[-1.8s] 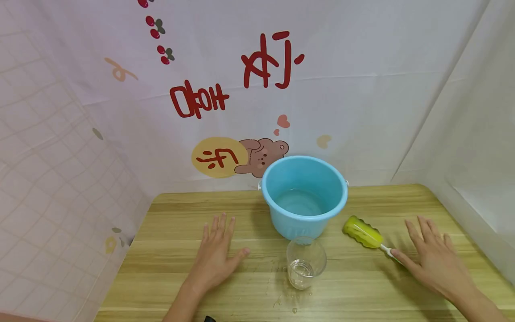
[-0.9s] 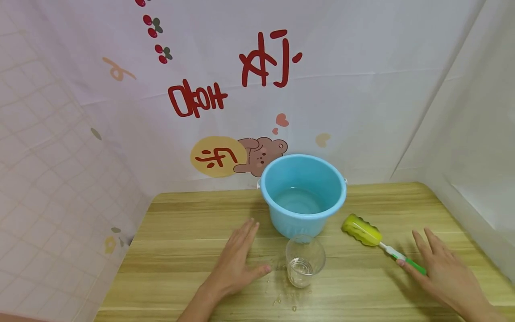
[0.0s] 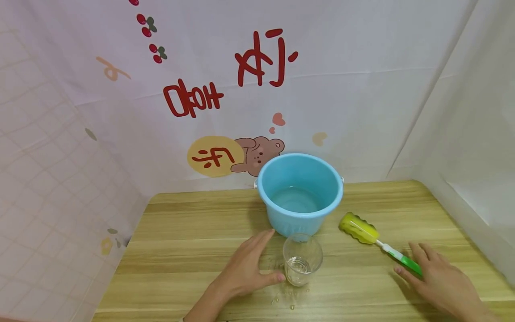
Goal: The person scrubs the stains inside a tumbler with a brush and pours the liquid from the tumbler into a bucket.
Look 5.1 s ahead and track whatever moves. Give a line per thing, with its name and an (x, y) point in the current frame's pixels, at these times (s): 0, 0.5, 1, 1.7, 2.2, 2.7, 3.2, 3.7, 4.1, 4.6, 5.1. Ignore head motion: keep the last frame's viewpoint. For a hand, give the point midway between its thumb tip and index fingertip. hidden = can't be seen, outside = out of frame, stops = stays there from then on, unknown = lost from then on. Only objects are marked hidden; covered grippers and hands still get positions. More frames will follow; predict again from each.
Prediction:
yellow sponge brush with green and white handle: (389, 250) (389, 250) (389, 250) (389, 249) (390, 247) (390, 246) (391, 245) (390, 244) (393, 244) (399, 240) (406, 235)
left hand: (279, 253) (289, 259) (298, 262) (302, 263) stops
right hand: (405, 259) (404, 268) (407, 273) (410, 273) (416, 268) (412, 263) (413, 263) (416, 265) (419, 264) (428, 261) (433, 257)

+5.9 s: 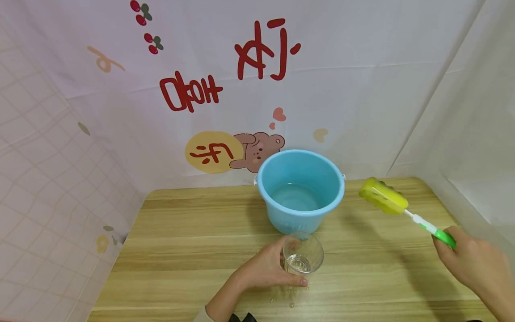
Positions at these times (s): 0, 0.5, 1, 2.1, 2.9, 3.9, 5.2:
yellow sponge brush with green and white handle: (420, 221) (422, 217) (418, 218) (398, 219) (386, 225) (366, 235) (338, 232)
right hand: (446, 243) (449, 239) (448, 241) (438, 241) (423, 238) (406, 236) (375, 221)

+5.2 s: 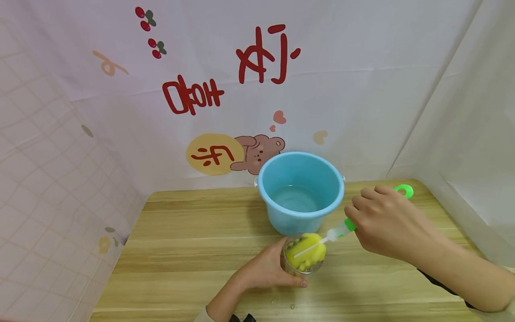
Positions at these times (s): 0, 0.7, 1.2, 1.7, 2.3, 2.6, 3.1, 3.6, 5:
yellow sponge brush with green and white handle: (338, 233) (320, 236) (312, 241) (305, 247) (306, 248) (308, 246) (310, 244) (309, 252) (311, 243)
right hand: (373, 221) (347, 220) (330, 226) (317, 228) (319, 230) (322, 231) (329, 229) (328, 235) (326, 225)

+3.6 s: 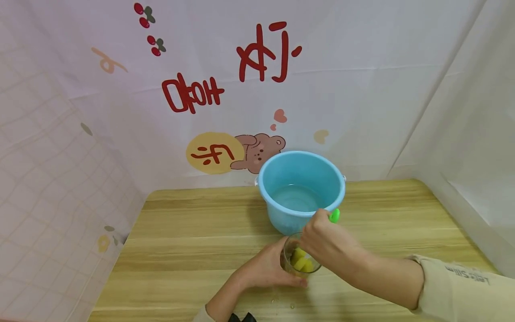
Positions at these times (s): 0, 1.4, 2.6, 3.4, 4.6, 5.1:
yellow sponge brush with green and white handle: (309, 253) (311, 243) (306, 248) (310, 239) (313, 252) (308, 246)
right hand: (329, 236) (327, 226) (326, 232) (329, 221) (344, 231) (334, 225)

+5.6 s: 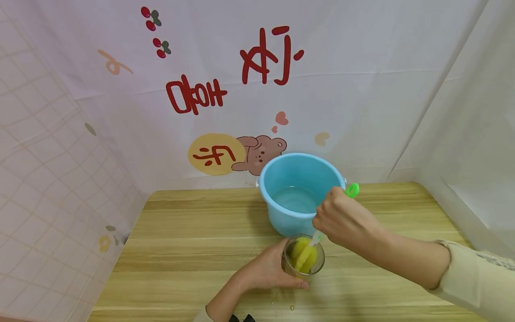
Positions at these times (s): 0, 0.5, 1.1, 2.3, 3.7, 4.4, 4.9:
yellow sponge brush with green and white handle: (318, 236) (321, 240) (319, 245) (319, 231) (315, 239) (319, 228) (328, 225)
right hand: (343, 212) (351, 214) (350, 221) (343, 213) (346, 211) (347, 206) (357, 209)

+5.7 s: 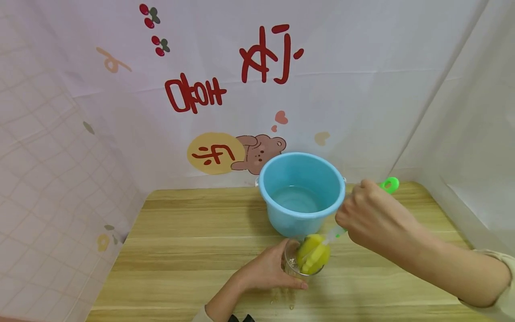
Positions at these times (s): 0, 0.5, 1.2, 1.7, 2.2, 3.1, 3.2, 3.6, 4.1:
yellow sponge brush with green and white handle: (336, 233) (326, 234) (325, 225) (333, 224) (342, 230) (328, 234) (327, 233) (328, 226) (334, 222)
right hand: (371, 210) (363, 211) (356, 206) (365, 207) (377, 213) (365, 213) (363, 213) (365, 206) (372, 203)

